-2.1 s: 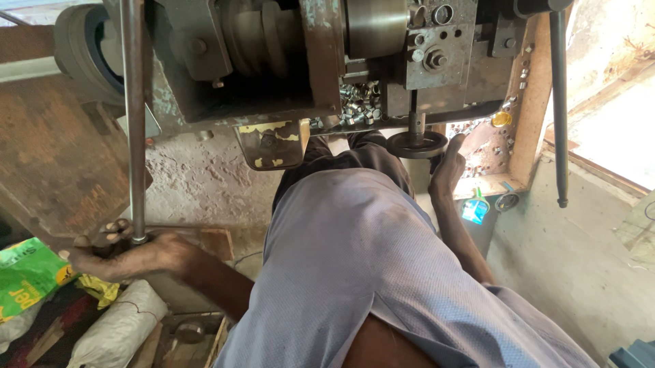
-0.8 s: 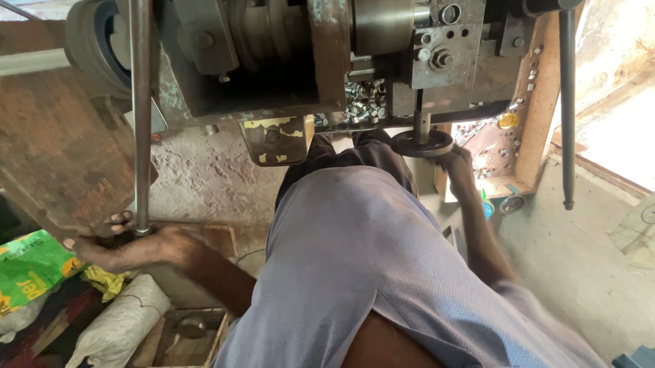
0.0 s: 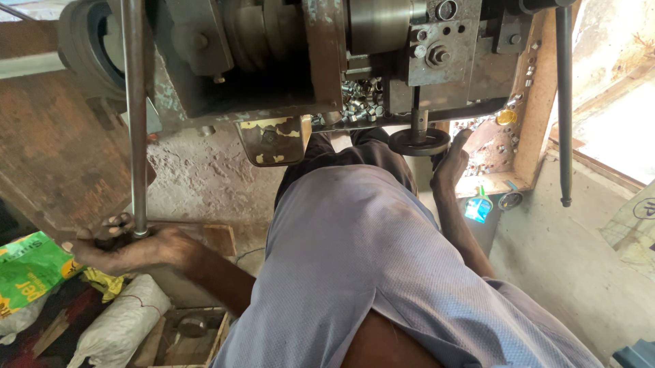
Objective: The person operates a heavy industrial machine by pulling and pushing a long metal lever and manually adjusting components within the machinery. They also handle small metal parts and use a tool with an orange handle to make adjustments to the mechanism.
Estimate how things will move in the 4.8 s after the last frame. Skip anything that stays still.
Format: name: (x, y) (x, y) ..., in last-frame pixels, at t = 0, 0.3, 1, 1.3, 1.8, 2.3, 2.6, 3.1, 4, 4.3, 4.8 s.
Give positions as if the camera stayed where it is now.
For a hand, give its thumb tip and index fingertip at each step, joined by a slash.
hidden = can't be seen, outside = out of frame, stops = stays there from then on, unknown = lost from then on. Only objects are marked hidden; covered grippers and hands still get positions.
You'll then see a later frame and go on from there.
left hand: (154, 255)/(84, 243) (80, 250)/(93, 230) (130, 252)/(101, 236) (79, 256)/(77, 225) (85, 260)/(83, 228) (79, 256)/(88, 231) (78, 259)/(74, 236) (168, 249)/(101, 249) (75, 253)/(72, 227) (80, 254)/(85, 227) (87, 254)/(92, 223)
right hand: (469, 134)/(437, 154) (426, 143)/(412, 151) (415, 147)/(414, 148) (408, 164)/(404, 167) (443, 140)/(420, 145) (467, 130)/(434, 150) (396, 147)/(391, 147) (391, 155)/(393, 158) (424, 150)/(412, 158) (470, 136)/(433, 142) (417, 148)/(410, 150)

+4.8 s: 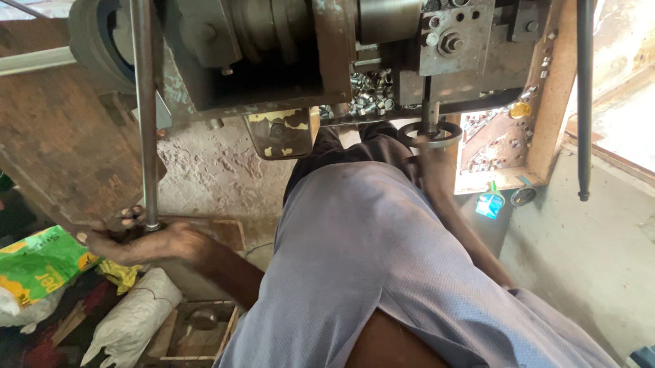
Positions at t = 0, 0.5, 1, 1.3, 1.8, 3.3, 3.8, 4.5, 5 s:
left hand: (96, 246)/(100, 216) (90, 250)/(94, 217) (86, 247)/(95, 221) (82, 241)/(93, 221) (89, 251)/(97, 223) (84, 251)/(88, 223) (83, 249)/(97, 224) (174, 242)/(96, 243) (147, 233)/(92, 226)
right hand: (425, 141)/(418, 144) (398, 161)/(398, 153) (418, 158)/(407, 168) (399, 158)/(400, 155) (480, 131)/(448, 153) (437, 152)/(425, 155) (470, 132)/(437, 131) (443, 135)/(431, 137) (416, 159)/(410, 156)

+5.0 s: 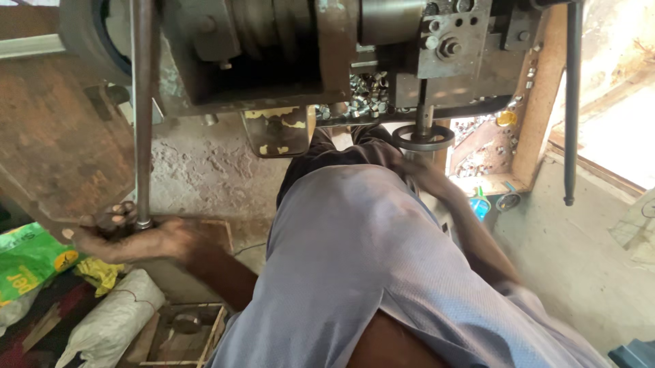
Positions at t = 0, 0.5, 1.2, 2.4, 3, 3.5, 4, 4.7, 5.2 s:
left hand: (134, 229)/(75, 221) (137, 235)/(62, 228) (106, 249)/(61, 234) (158, 235)/(92, 238) (75, 250)/(72, 219) (150, 239)/(68, 234) (162, 227)/(82, 242) (122, 241)/(79, 236) (86, 248)/(91, 217)
right hand: (407, 161)/(401, 158) (397, 160)/(400, 162) (467, 130)/(430, 141) (403, 144)/(397, 141) (408, 143)/(402, 140) (468, 131)/(440, 153) (440, 140)/(423, 162) (415, 145)/(406, 138) (419, 143)/(415, 138)

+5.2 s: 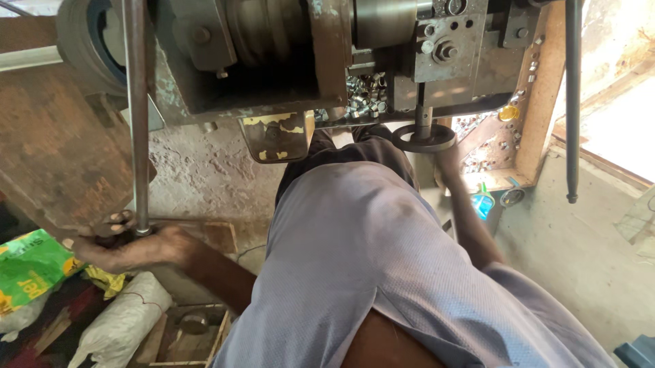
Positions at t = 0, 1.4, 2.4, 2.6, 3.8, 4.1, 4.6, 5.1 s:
long steel lever: (138, 117) (140, 121) (141, 117) (139, 119) (138, 122) (153, 126) (139, 118) (138, 119)
left hand: (93, 257)/(98, 226) (169, 243)/(84, 246) (78, 253)/(79, 229) (157, 242)/(79, 247) (140, 244)/(82, 244) (128, 252)/(91, 241) (75, 253)/(71, 223) (154, 245)/(89, 245)
right hand: (424, 143)/(420, 138) (440, 150)/(430, 151) (406, 155)/(407, 142) (455, 139)/(432, 139) (423, 160)/(415, 163) (417, 144)/(412, 142) (431, 150)/(428, 137) (469, 138)/(433, 144)

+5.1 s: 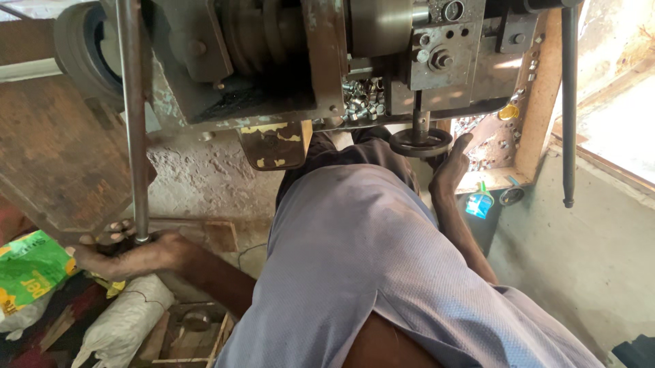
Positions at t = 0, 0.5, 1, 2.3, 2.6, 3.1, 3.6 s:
left hand: (153, 249)/(87, 249) (166, 240)/(88, 251) (82, 257)/(70, 239) (89, 264)/(85, 230) (70, 257)/(80, 227) (83, 254)/(84, 228) (143, 241)/(101, 256)
right hand: (471, 137)/(435, 144) (476, 131)/(444, 155) (438, 159)/(425, 162) (475, 135)/(437, 136) (478, 132)/(440, 145) (406, 147)/(402, 142) (418, 143)/(411, 138)

